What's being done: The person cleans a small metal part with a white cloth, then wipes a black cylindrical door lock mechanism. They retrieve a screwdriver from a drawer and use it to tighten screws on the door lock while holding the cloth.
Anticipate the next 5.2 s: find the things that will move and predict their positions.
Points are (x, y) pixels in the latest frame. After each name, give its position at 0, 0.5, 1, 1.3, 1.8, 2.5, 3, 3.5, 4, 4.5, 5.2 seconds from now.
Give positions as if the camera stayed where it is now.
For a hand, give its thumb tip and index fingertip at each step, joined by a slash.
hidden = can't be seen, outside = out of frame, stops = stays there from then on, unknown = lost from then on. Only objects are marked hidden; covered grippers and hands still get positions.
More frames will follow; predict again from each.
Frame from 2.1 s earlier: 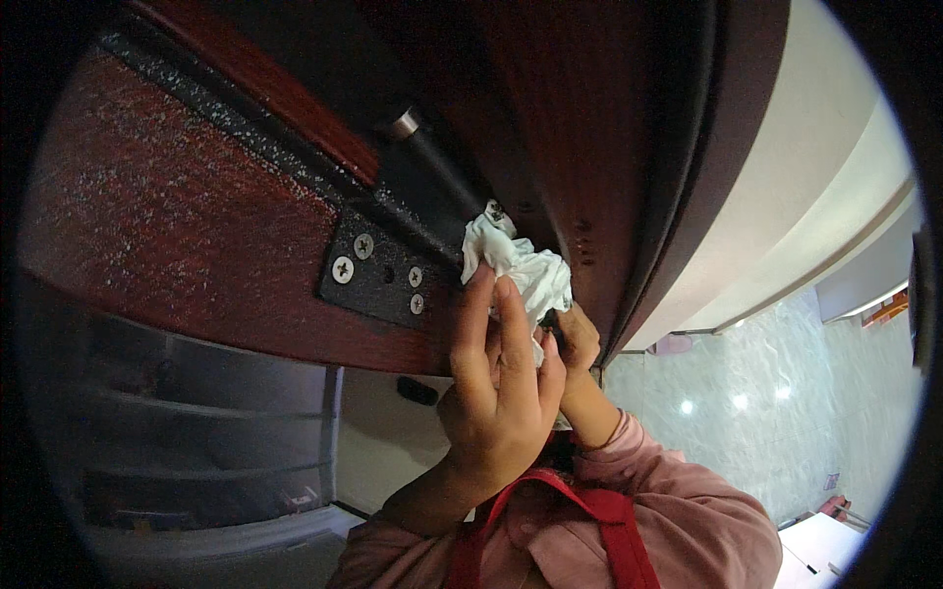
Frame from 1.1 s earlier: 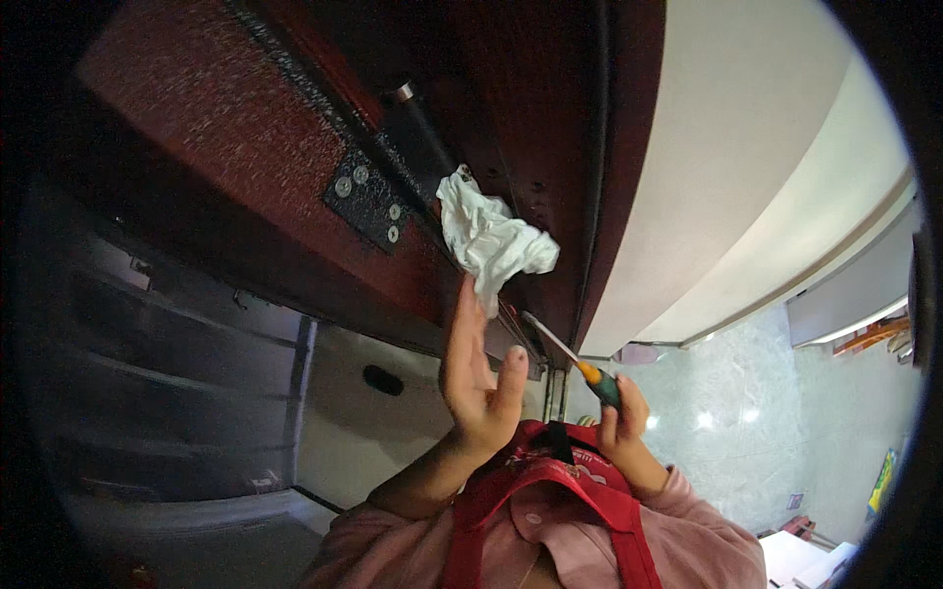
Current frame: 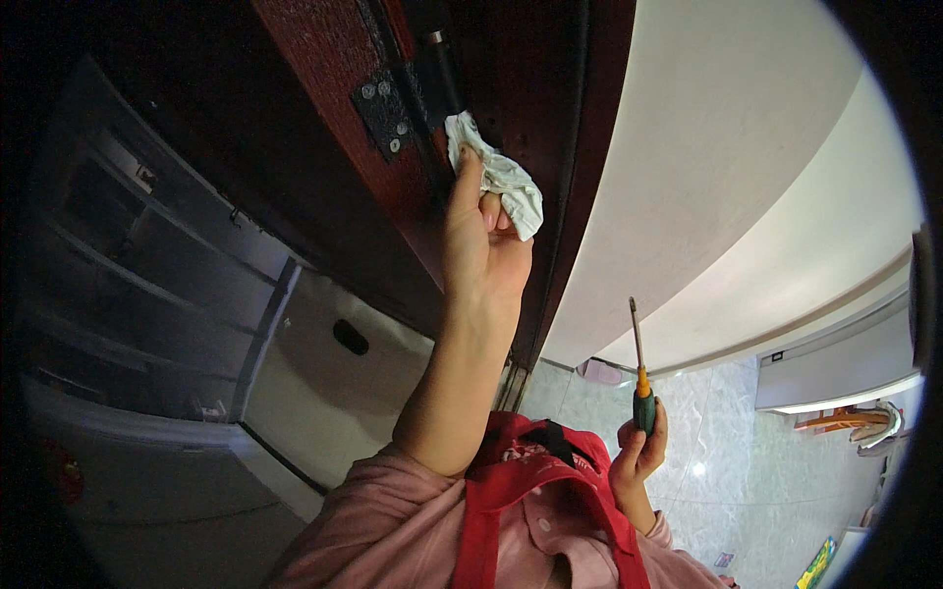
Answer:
crumpled white cloth: (498, 174) (504, 243) (515, 268) (512, 240) (503, 240) (507, 211) (507, 207) (500, 225) (534, 346) (522, 313) (533, 257)
green and yellow screwdriver: (642, 378) (641, 382) (625, 381) (623, 379) (623, 376) (623, 370) (624, 369) (617, 371) (534, 272) (509, 248) (504, 199)
left hand: (464, 162)/(472, 183) (475, 229)/(494, 219) (469, 186)/(495, 192) (457, 155)/(475, 193) (461, 152)/(474, 171) (462, 145)/(485, 151) (463, 150)/(485, 144) (453, 149)/(486, 131) (519, 276)/(516, 237) (504, 261)/(501, 220) (517, 211)/(498, 178)
right hand: (637, 430)/(653, 402) (640, 432)/(651, 401) (644, 430)/(640, 405) (647, 426)/(640, 402) (646, 423)/(639, 400) (645, 420)/(640, 396) (647, 418)/(641, 395) (647, 408)/(636, 381) (569, 336)/(571, 300) (536, 316)/(531, 283) (532, 276)/(526, 241)

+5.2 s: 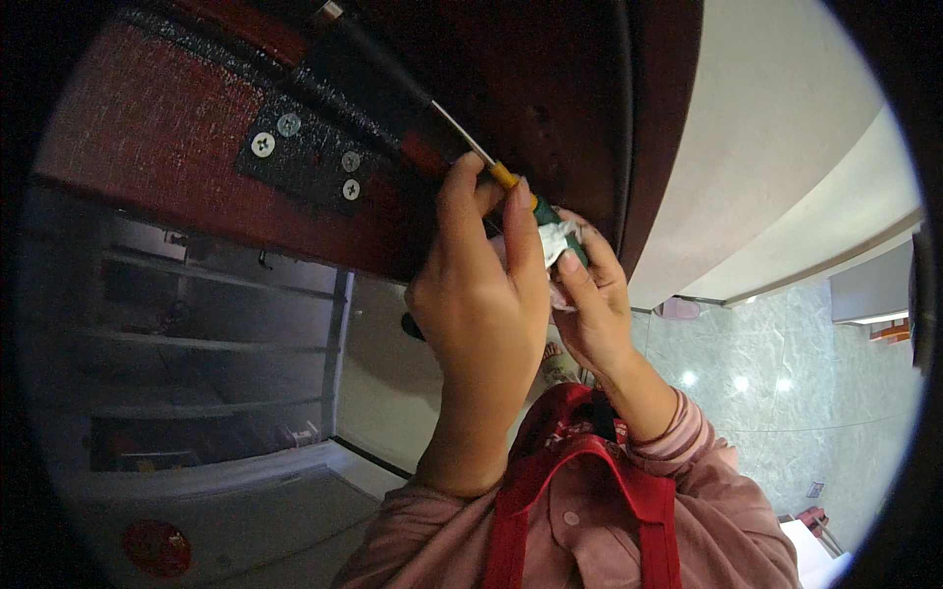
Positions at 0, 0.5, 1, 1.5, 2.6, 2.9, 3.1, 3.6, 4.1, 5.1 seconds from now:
crumpled white cloth: (556, 250) (584, 246) (575, 248) (554, 231) (591, 213) (592, 217) (595, 230) (581, 249) (571, 213) (579, 253)
green and yellow screwdriver: (505, 178) (549, 195) (537, 197) (490, 179) (573, 156) (573, 157) (585, 171) (572, 189) (526, 163) (533, 191)
left hand: (520, 195)/(482, 159) (548, 191)/(528, 192) (550, 197)/(521, 192) (521, 184)/(474, 168) (556, 136)/(573, 147) (561, 138)/(580, 147) (566, 156)/(579, 159) (562, 182)/(561, 166) (531, 156)/(520, 161) (541, 188)/(533, 191)
right hand: (567, 261)/(552, 215) (590, 283)/(606, 234) (587, 283)/(590, 237) (543, 244)/(525, 204) (620, 229)/(631, 183) (638, 223)/(641, 179) (632, 241)/(646, 195) (608, 260)/(623, 216) (591, 220)/(556, 201) (597, 238)/(565, 236)

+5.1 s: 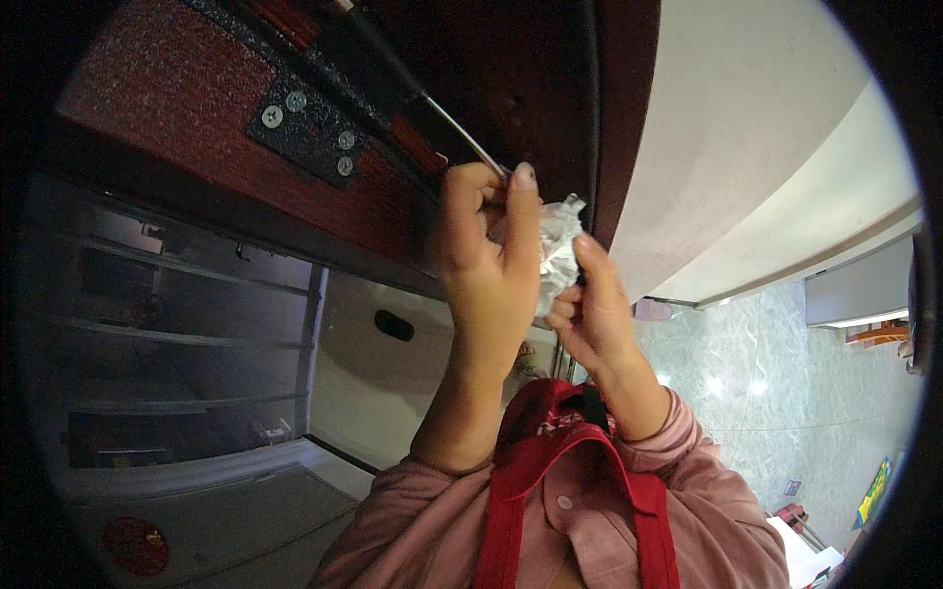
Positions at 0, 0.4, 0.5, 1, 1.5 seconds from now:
crumpled white cloth: (557, 247) (545, 236) (538, 246) (531, 237) (545, 251)
green and yellow screwdriver: (511, 184) (482, 179) (482, 177) (483, 163) (518, 196)
left hand: (520, 181)/(511, 184) (497, 190)/(473, 159) (496, 198)/(468, 161) (502, 178)/(485, 170) (510, 184)/(510, 199)
right hand: (574, 233)/(541, 231) (522, 192)/(486, 210) (524, 193)/(483, 213) (524, 218)/(509, 198) (548, 267)/(568, 225)

